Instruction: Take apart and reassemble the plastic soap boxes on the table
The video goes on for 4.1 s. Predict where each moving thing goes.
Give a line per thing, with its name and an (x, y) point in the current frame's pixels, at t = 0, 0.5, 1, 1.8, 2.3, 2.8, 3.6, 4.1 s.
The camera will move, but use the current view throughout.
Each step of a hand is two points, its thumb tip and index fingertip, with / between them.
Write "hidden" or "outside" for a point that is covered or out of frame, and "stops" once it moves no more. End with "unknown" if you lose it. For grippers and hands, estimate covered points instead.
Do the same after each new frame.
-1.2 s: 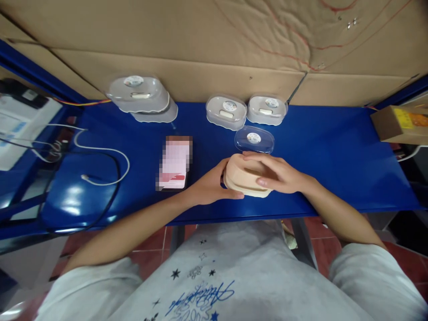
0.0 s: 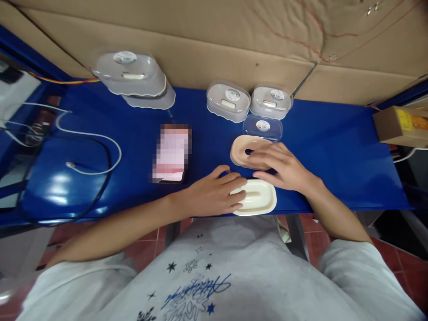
clear soap box lid with sticker: (263, 128) (263, 128) (263, 128) (263, 128) (263, 128) (264, 129) (236, 159) (236, 159)
peach slotted soap box insert: (251, 152) (256, 151) (256, 151) (260, 139) (237, 159) (234, 160) stops
cream soap box base: (253, 197) (247, 194) (246, 176) (200, 127) (237, 163) (234, 164) stops
left hand: (241, 202)/(241, 202) (233, 154)/(228, 160) (228, 155)/(251, 157) (177, 114)/(196, 110) (229, 148)/(245, 149) (224, 142)/(237, 145) (218, 137)/(241, 148) (220, 141)/(237, 146)
right hand: (254, 177)/(246, 160) (241, 213)/(238, 205) (243, 204)/(238, 197) (266, 157)/(262, 142) (243, 179)/(233, 173) (259, 147)/(261, 126) (248, 177)/(237, 160) (244, 180)/(235, 155)

